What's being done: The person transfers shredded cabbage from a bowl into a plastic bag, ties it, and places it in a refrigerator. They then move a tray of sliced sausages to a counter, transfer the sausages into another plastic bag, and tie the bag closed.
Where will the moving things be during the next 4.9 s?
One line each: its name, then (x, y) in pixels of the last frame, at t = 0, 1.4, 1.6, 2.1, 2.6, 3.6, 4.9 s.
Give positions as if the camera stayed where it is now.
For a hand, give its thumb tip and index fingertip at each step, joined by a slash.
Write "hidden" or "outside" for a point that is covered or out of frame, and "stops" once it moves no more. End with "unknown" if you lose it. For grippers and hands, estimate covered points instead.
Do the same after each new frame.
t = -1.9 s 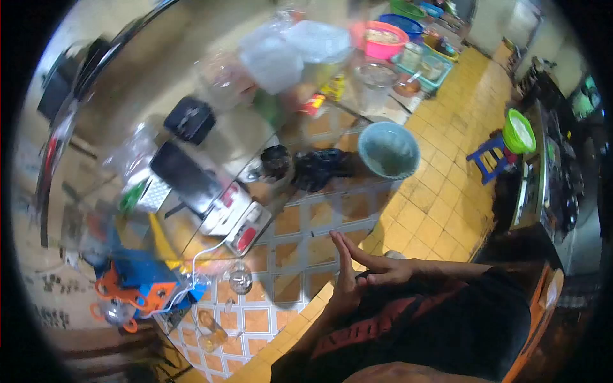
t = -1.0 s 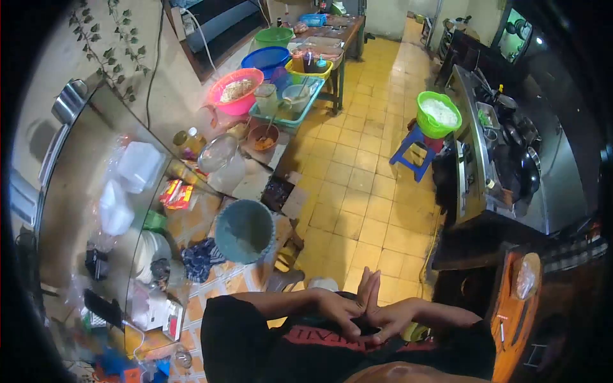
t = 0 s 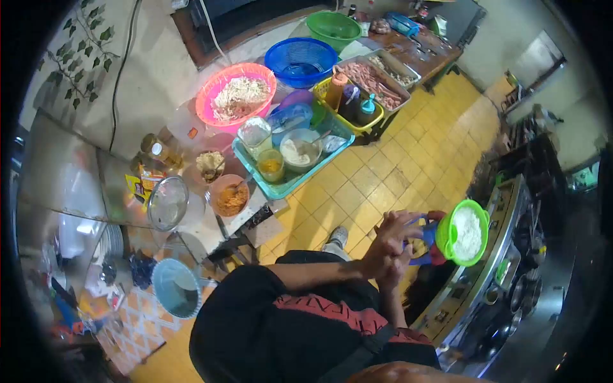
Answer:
pink plastic colander bowl: (236, 97) (232, 91) (218, 85) (276, 248) (307, 368) (181, 371) (128, 330)
shredded cabbage: (239, 98) (235, 90) (221, 79) (287, 245) (325, 365) (187, 374) (132, 329)
left hand: (414, 252)/(422, 240) (221, 120)/(219, 119) (217, 127)/(211, 126) (324, 287)/(312, 285) (349, 373)/(343, 372) outside outside
right hand: (409, 265)/(399, 232) (471, 77)/(470, 49) (499, 102)/(503, 78) (546, 193)/(562, 183) (317, 363)/(294, 375) (170, 336)/(162, 331) (113, 319)/(111, 314)

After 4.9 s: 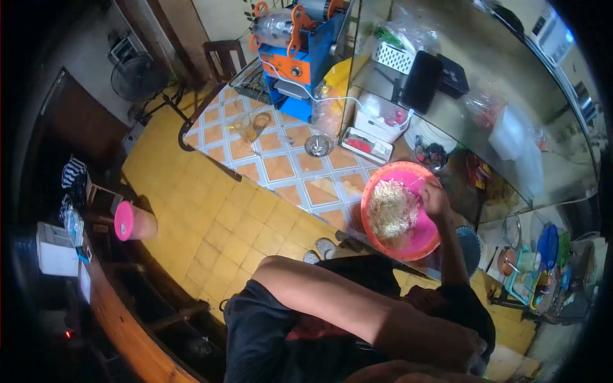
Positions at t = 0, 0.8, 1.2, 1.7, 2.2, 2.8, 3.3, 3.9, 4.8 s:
pink plastic colander bowl: (403, 211) (387, 221) stops
left hand: (437, 363)/(442, 353) (449, 277)/(453, 265) (216, 249)/(223, 235) (92, 229)/(95, 222) (67, 187)/(70, 183) (66, 210)/(65, 208) (71, 229)/(71, 229) (70, 223)/(70, 225) (71, 223)/(70, 223)
right hand: (421, 189)/(424, 186) (318, 200)/(313, 197) (197, 247)/(191, 243) (143, 250)/(141, 248) (106, 227)/(106, 226) (73, 209)/(72, 212) (78, 221)/(78, 223) stops

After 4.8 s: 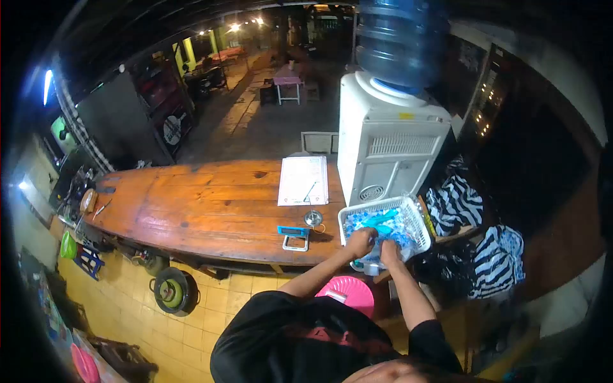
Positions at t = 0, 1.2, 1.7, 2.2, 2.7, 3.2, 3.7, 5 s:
clear plastic bag: hidden (391, 258) (183, 314) (122, 312) (131, 291) (148, 281) (161, 284) (102, 318)
bunch of clear plastic bags: (374, 255) (394, 256) (178, 293) (118, 295) (147, 222) (328, 212) (401, 218) hidden
left hand: (371, 239)/(375, 234) (378, 252)/(379, 248) (176, 325)/(183, 318) (127, 325)/(132, 326) (131, 313)/(133, 310) (152, 287)/(154, 287) (162, 289)/(161, 287) (100, 323)/(102, 322)
right hand: (385, 247)/(383, 244) (423, 245)/(422, 245) (171, 232)/(173, 229) (109, 258)/(106, 257) (173, 214)/(170, 207) (382, 235)/(384, 243) (411, 216)/(420, 215) (96, 308)/(94, 304)

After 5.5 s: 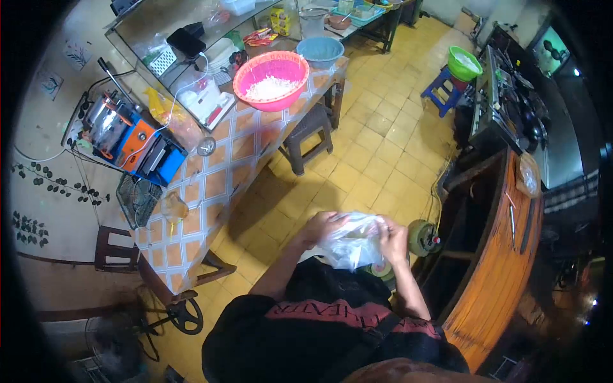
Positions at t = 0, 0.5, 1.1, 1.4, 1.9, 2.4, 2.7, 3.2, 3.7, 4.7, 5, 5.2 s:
pink plastic colander bowl: (271, 80) (271, 80) (271, 80) (271, 80) (271, 80) (271, 80) (271, 80) (271, 80) (271, 80) (282, 87) (296, 66) (318, 81)
shredded cabbage: (271, 89) (271, 89) (271, 89) (271, 89) (271, 89) (271, 89) (271, 89) (271, 89) (271, 89) (280, 98) (300, 77) (319, 90)
clear plastic bag: (351, 239) (348, 116) (303, 60) (309, 50) (313, 42) (296, 22) (283, 31) (276, 38) (281, 46) (279, 56) (267, 40) (275, 67)
left hand: (346, 214)/(341, 220) (318, 105)/(313, 104) (288, 71)/(288, 59) (277, 64)/(276, 62) (285, 47)/(284, 42) (277, 19)/(274, 18) (269, 33)/(270, 27) (264, 47)/(267, 40) (260, 54)/(265, 48) (254, 70)/(253, 68) (261, 59)/(259, 60) (275, 84)/(274, 87)
right hand: (381, 219)/(378, 220) (376, 127)/(382, 120) (323, 52)/(315, 48) (328, 36)/(318, 33) (340, 31)/(334, 29) (321, 23)/(321, 23) (305, 38)/(309, 34) (304, 52)/(304, 51) (307, 66)/(310, 60) (316, 66)/(318, 64) (320, 34)/(318, 35) (327, 47)/(326, 50)

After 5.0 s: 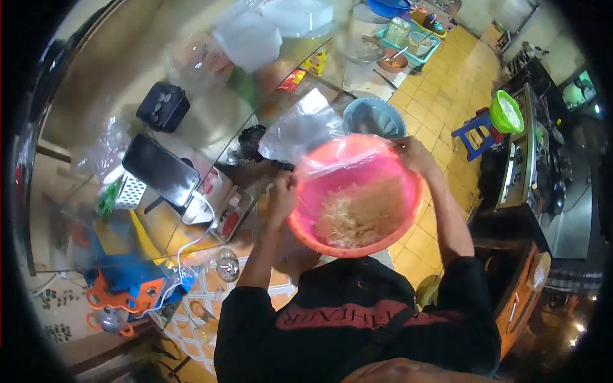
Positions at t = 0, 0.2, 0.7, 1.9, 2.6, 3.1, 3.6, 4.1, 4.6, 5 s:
pink plastic colander bowl: (354, 196) (378, 215) (387, 221) (374, 212) (390, 199) (391, 193) (393, 188) (397, 187) (410, 191) (392, 199)
shredded cabbage: (358, 215) (376, 225) (373, 226) (351, 215) (348, 201) (334, 202) (323, 204) (319, 205) (329, 211) (309, 231)
clear plastic bag: (306, 137) (317, 178) (323, 195) (309, 201) (329, 205) (331, 202) (327, 202) (325, 201) (334, 207) (316, 213)
left hand: (298, 178)/(294, 174) (319, 214)/(316, 212) (335, 232)/(339, 226) (335, 246)/(336, 232) (373, 234)/(380, 228) (368, 238)/(375, 235) (376, 230)/(385, 237) (388, 230)/(404, 236) (380, 230)/(390, 232) (322, 238)/(320, 229)
right hand: (397, 142)/(391, 137) (398, 158)/(394, 155) (400, 162)/(394, 160) (379, 144)/(372, 144) (378, 125)/(375, 124) (364, 127)/(362, 126) (357, 123)/(352, 121) (334, 123)/(335, 121) (373, 122)/(377, 119) (404, 140)/(395, 131)

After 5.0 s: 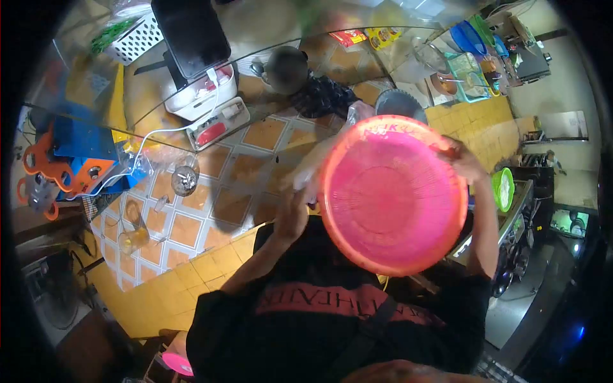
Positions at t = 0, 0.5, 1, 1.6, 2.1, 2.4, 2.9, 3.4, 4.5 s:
pink plastic colander bowl: (394, 195) (350, 184) (345, 168) stops
shredded cabbage: (309, 182) (266, 196) (239, 243) (223, 237) (208, 205) (194, 207) (201, 213) (201, 216) (219, 200)
clear plastic bag: (314, 168) (262, 190) (221, 227) (223, 229) (204, 203) (198, 208) (204, 212) (208, 213) (230, 203)
left hand: (307, 195)/(309, 185) (234, 203)/(239, 195) (196, 245)/(197, 244) (197, 275)/(198, 267) (178, 251)/(177, 237) (223, 219)/(213, 189) (245, 205)/(243, 201) (247, 213)/(230, 185) (235, 207)/(209, 190)
right hand: (436, 151)/(432, 138) (393, 156)/(391, 154) (310, 159)/(311, 133) (245, 154)/(245, 150) (247, 173)/(252, 172) (231, 219)/(229, 212) (229, 210)/(212, 190) (234, 216)/(215, 203) (224, 207)/(211, 188)

